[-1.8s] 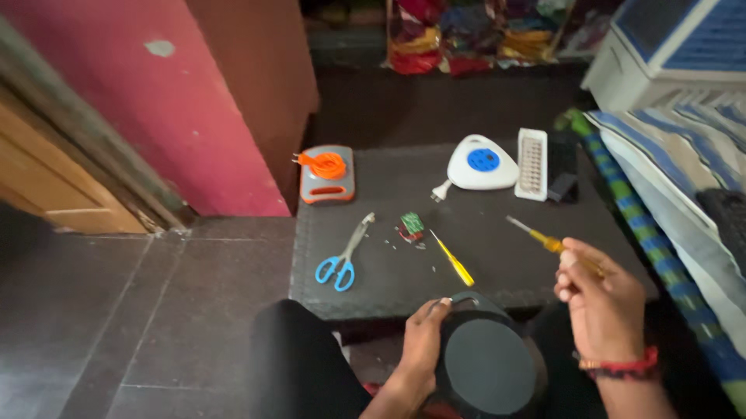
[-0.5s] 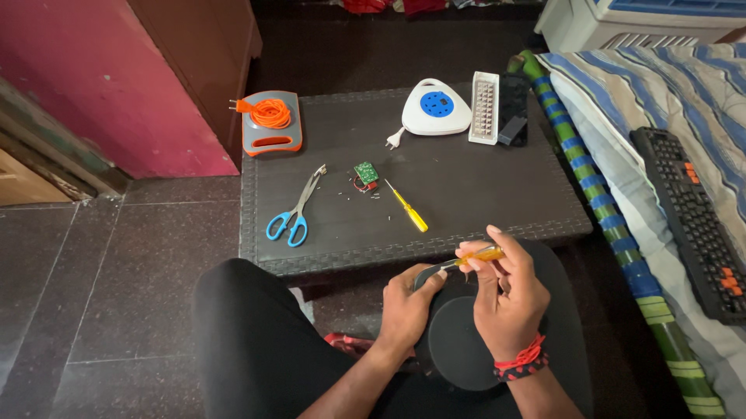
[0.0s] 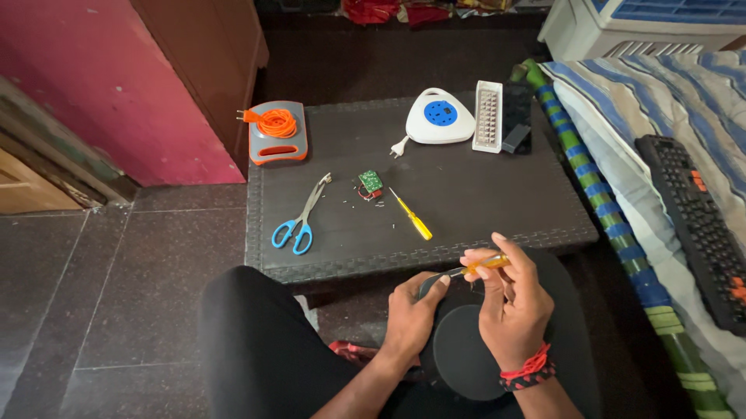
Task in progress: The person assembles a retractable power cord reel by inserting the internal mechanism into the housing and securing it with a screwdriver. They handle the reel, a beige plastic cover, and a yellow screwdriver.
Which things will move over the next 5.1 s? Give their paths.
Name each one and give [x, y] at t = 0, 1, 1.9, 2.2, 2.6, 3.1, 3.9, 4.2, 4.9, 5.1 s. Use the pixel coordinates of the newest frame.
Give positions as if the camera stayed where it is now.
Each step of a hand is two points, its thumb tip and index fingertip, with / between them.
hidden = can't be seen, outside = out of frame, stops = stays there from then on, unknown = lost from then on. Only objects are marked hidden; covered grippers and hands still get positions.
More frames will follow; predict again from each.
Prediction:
amber-yellow handled screwdriver: [481, 267] [479, 267] [474, 269] [471, 270] [463, 269] [473, 269] stops
right hand: [484, 262]/[498, 233] [486, 265]/[495, 239] [480, 268]/[487, 243] [474, 269]/[484, 241] [478, 261]/[472, 239] [478, 263]/[489, 242] [485, 270]/[484, 236] [481, 271]/[475, 242] stops

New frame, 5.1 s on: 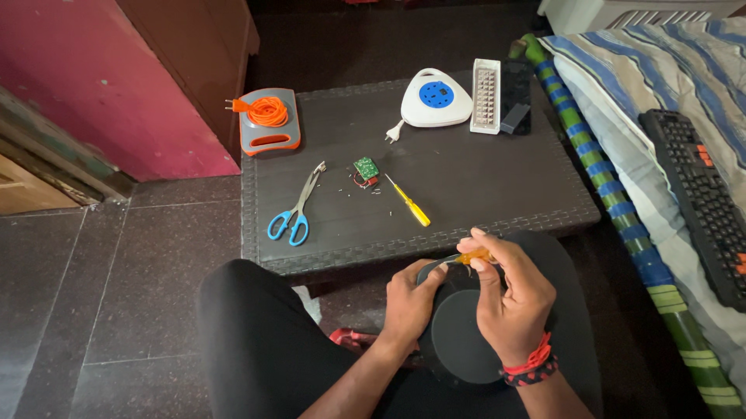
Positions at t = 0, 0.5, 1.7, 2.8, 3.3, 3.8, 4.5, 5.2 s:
black round cord reel housing: [471, 328] [471, 328] [469, 327] [398, 311] [428, 344] [428, 356] [434, 358] [438, 358]
amber-yellow handled screwdriver: [471, 257] [470, 258] [457, 254] [391, 226] [451, 208] [441, 278] [439, 281] [434, 287]
left hand: [441, 266]/[444, 264] [441, 266]/[446, 265] [441, 267]/[443, 266] [361, 261]/[363, 265] [397, 284]/[405, 280] [405, 297]/[410, 287] [410, 297]/[411, 288] [413, 301]/[413, 291]
right hand: [476, 254]/[476, 229] [475, 255]/[475, 228] [469, 252]/[465, 230] [395, 237]/[393, 222] [442, 216]/[442, 204] [450, 276]/[467, 237] [440, 277]/[454, 250] [432, 289]/[447, 269]

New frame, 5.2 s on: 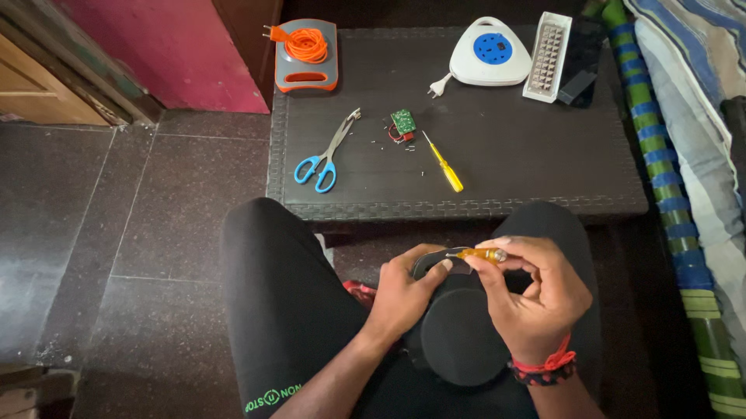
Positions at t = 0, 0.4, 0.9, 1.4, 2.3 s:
right hand: [476, 255]/[498, 237] [482, 253]/[494, 229] [478, 250]/[484, 226] [484, 248]/[490, 229] [489, 255]/[494, 223]

